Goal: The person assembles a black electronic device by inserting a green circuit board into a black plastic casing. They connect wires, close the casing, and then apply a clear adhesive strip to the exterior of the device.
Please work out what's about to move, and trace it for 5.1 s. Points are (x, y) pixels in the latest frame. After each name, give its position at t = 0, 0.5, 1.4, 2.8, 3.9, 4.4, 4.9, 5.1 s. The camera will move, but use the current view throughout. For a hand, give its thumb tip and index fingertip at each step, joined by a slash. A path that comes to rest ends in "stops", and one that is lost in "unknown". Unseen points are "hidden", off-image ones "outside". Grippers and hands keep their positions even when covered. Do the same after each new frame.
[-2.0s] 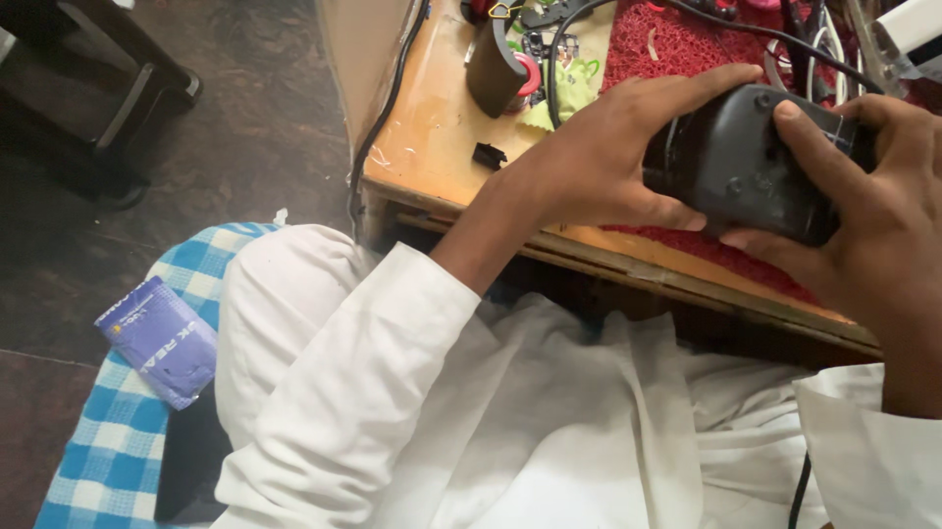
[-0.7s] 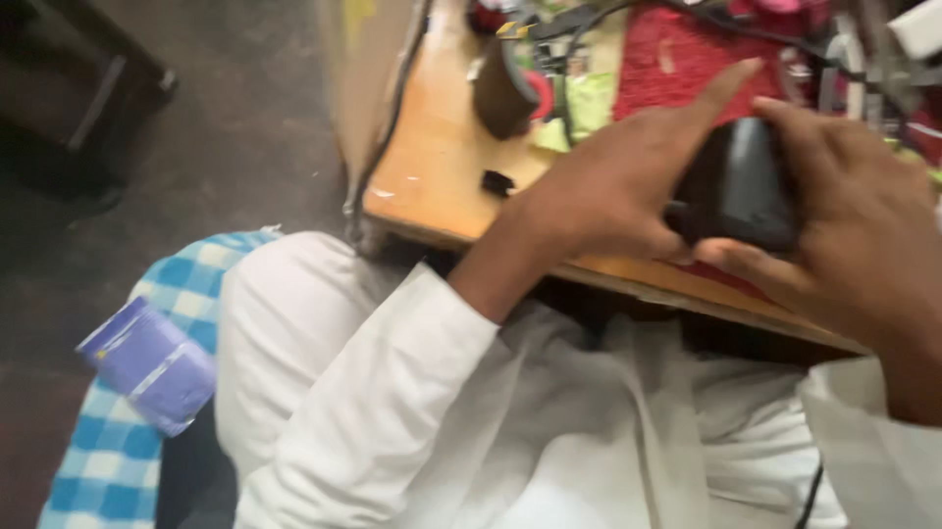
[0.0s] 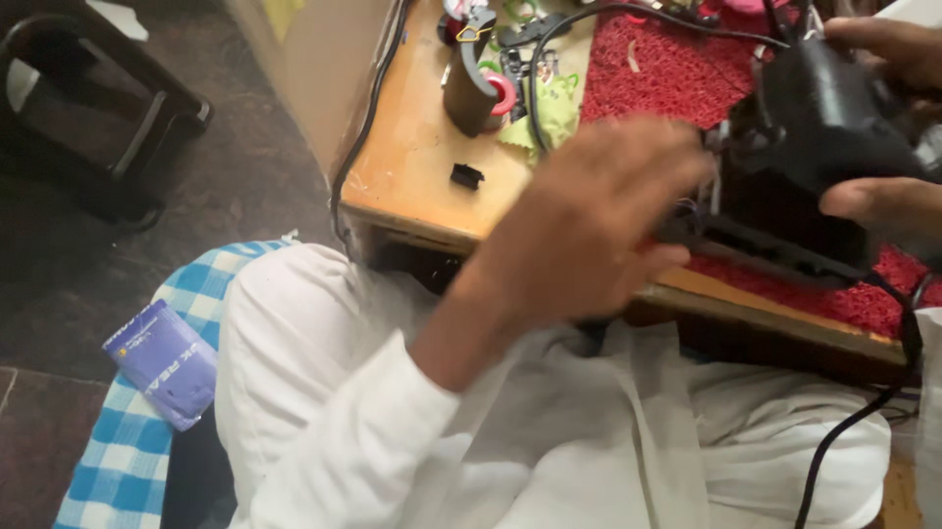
black plastic casing cover: (832, 125) (790, 118) (750, 77) (779, 42) (780, 34) (718, 35) (747, 33) (764, 52)
black device base with cables: (765, 228) (773, 217) (809, 206) (794, 201) (781, 201) stops
orange printed packet: hidden hidden hidden (774, 53) (806, 48) (716, 64) outside hidden
left hand: (676, 258)/(705, 159) (699, 263)/(737, 210) (743, 103)/(708, 33) (744, 249)/(758, 183) (767, 66)/(756, 12) outside/(679, 29) outside/(684, 11) outside
right hand: (793, 203)/(833, 37) (773, 194)/(766, 33) unknown

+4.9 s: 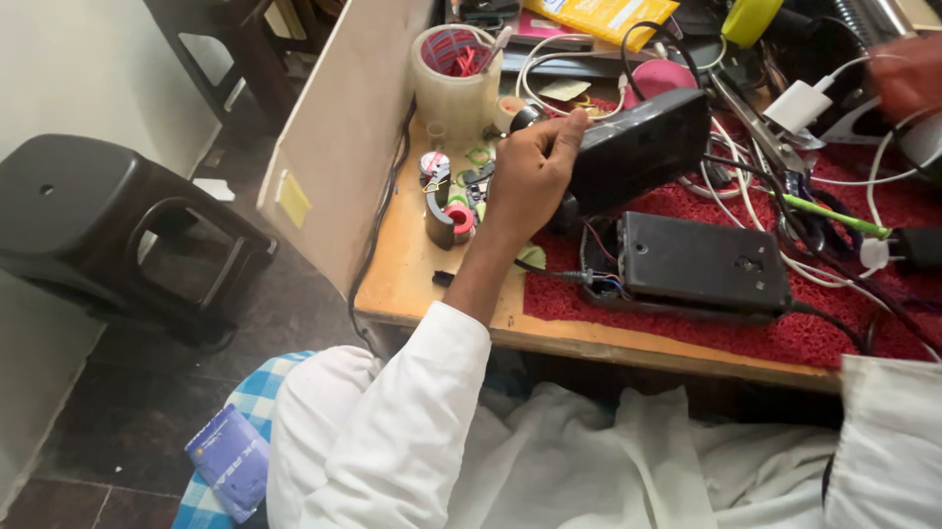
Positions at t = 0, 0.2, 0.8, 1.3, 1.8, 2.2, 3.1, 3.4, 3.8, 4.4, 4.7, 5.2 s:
black plastic casing cover: (633, 150) (644, 162) (667, 176) (703, 240) (687, 249) (672, 255) (666, 247) (672, 246) (671, 244) (657, 257) (657, 262) (638, 275)
black device base with cables: (689, 267) (689, 267) (689, 267) (667, 301) (672, 298) (678, 294) hidden hidden hidden hidden hidden hidden
orange printed packet: (910, 73) hidden hidden hidden hidden hidden (931, 297) stops
left hand: (584, 113)/(577, 145) (603, 129)/(600, 124) (606, 132)/(605, 128) (609, 317)/(572, 222) (604, 319)/(566, 227) (614, 321)/(569, 224) (618, 312)/(586, 166) (619, 309)/(598, 155) (616, 310)/(601, 159) (614, 312)/(611, 175) (630, 322)/(619, 177) (594, 320)/(622, 202)
right hand: (743, 167)/(732, 129) (716, 175)/(705, 116) (643, 184)/(631, 146) (726, 312)/(685, 194) (703, 318)/(664, 217) (686, 324)/(651, 225) (671, 316)/(648, 229) (668, 318)/(653, 229) (680, 315)/(651, 221) (655, 329)/(640, 229) (661, 340)/(642, 223) (639, 336)/(635, 233)

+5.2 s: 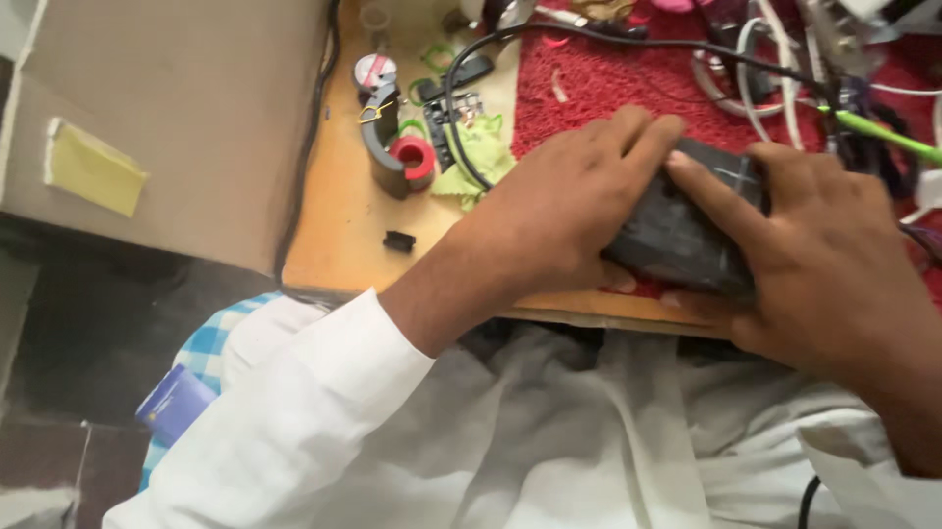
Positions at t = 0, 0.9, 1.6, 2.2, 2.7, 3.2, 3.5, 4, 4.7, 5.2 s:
black plastic casing cover: (684, 217) (751, 246) (781, 319) (912, 299) (856, 343) (818, 388) (885, 430) outside (725, 333) (758, 291)
black device base with cables: hidden hidden hidden outside (876, 319) (823, 375) (890, 416) outside (721, 345) (754, 302)
left hand: (626, 280)/(685, 120) (705, 293)/(724, 180) (724, 384)/(762, 245) (821, 336)/(880, 187) (733, 344)/(771, 218) (855, 474)/(811, 294) outside/(863, 327) outside/(861, 281) (502, 248)/(627, 175) (778, 266)/(721, 168)
right hand: (684, 302)/(695, 164) (824, 220)/(801, 186) (757, 379)/(846, 277) outside outside outside/(825, 253) outside/(867, 290) outside/(938, 279) (746, 424)/(919, 346) (805, 373)/(797, 258)

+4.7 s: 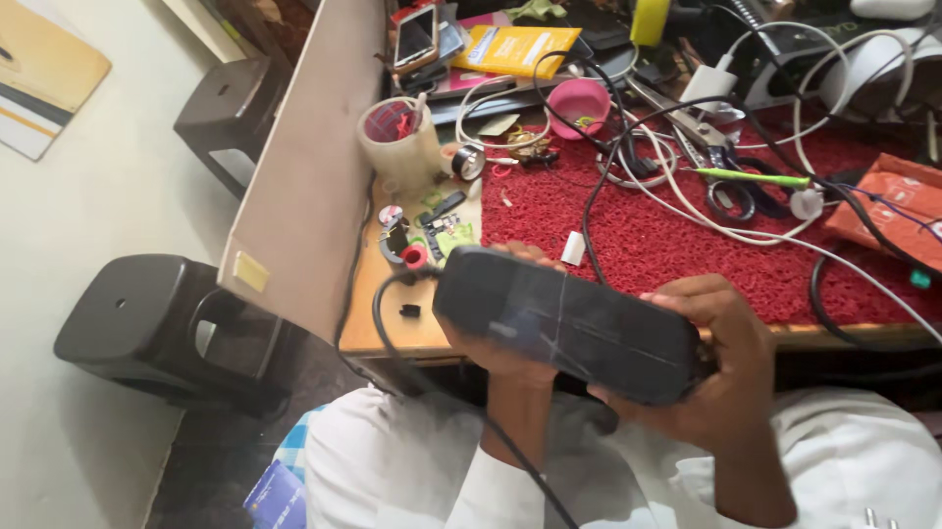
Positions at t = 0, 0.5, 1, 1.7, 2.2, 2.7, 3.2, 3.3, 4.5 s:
black plastic casing cover: (567, 323) (596, 298) (591, 290) (668, 360) (772, 472) (867, 428) (652, 276) (642, 276) (610, 246)
black device base with cables: (567, 331) (596, 305) (592, 298) (670, 368) (773, 478) (868, 436) (654, 284) (645, 284) (619, 268)
left hand: (434, 301)/(491, 248) (561, 275)/(544, 234) (520, 270)/(549, 212) (678, 370)/(630, 280) (626, 492)/(649, 412) (481, 517)/(475, 449) (363, 507)/(340, 469) (350, 513)/(324, 481) (589, 320)/(555, 202)
right hand: (601, 381)/(667, 304) (647, 346)/(646, 277) (674, 302)/(579, 329) (740, 343)/(726, 307) (742, 347)/(717, 292) (738, 351)/(720, 292) (678, 293)/(655, 267) (660, 293)/(642, 271) (673, 293)/(674, 266)

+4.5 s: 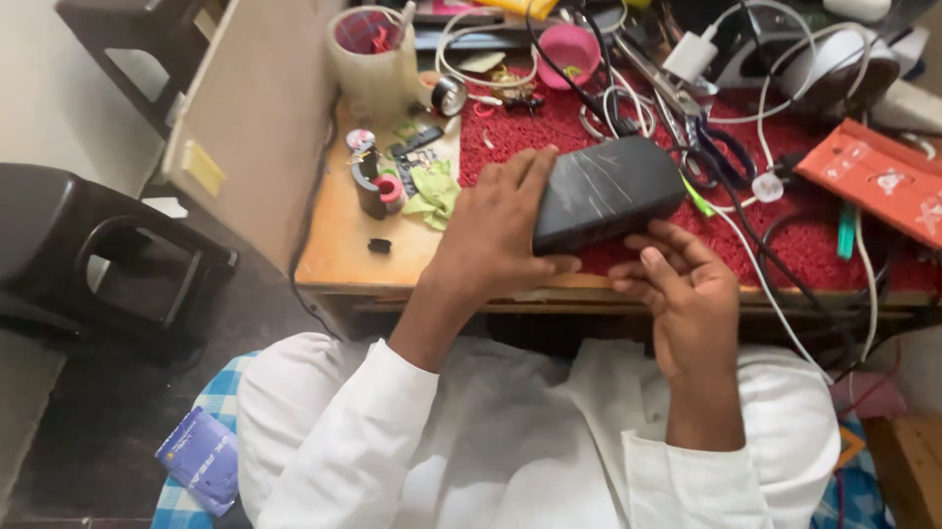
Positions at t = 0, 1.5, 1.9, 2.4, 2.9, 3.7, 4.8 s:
black plastic casing cover: (601, 194) (623, 230) (589, 207) (618, 218) (624, 221) (621, 223) (603, 210)
black device base with cables: (606, 217) (641, 241) (595, 220) (625, 236) (632, 239) (633, 239) (608, 228)
left hand: (568, 271)/(550, 141) (611, 300)/(574, 226) (560, 273)/(558, 167) (568, 288)/(569, 210) (573, 291)/(581, 232) (573, 298)/(578, 236) (596, 270)/(553, 168)
right hand: (651, 249)/(652, 224) (663, 289)/(722, 241) (662, 260)/(672, 240) (678, 217)/(689, 203) (684, 220)/(695, 208) (688, 218)/(688, 207) (652, 221)/(678, 183)

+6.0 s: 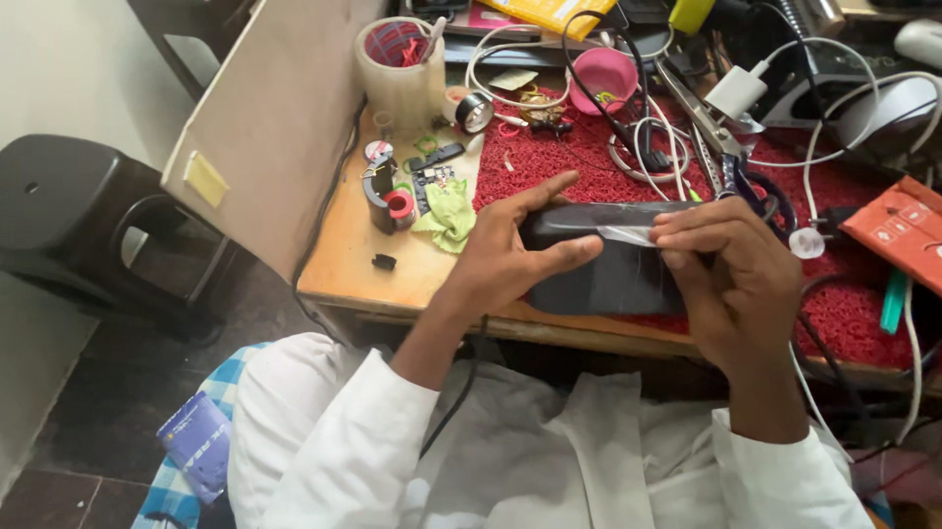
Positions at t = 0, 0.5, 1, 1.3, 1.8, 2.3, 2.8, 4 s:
black plastic casing cover: (606, 262) (598, 250) (618, 234) (615, 152) (634, 187) (629, 186) (631, 177) (638, 197)
black device base with cables: (606, 279) (600, 266) (616, 259) (617, 176) (637, 212) (635, 208) (633, 203) (641, 220)
clear adhesive tape strip: (629, 235) (614, 210) (603, 308) (601, 409) (682, 305) (650, 332) (639, 331) (639, 331)
left hand: (593, 251)/(577, 180) (583, 204)/(574, 191) (572, 172)/(565, 199) (567, 117)/(545, 152) (586, 157)/(551, 162) (612, 253)/(587, 136) (577, 254)/(582, 135) (574, 258)/(593, 143)
right hand: (661, 241)/(667, 243) (652, 221)/(656, 225) (651, 320)/(651, 323) (626, 410)/(646, 395) (701, 344)/(701, 312) (645, 342)/(694, 329) (648, 229)/(635, 190) (670, 311)/(649, 268)

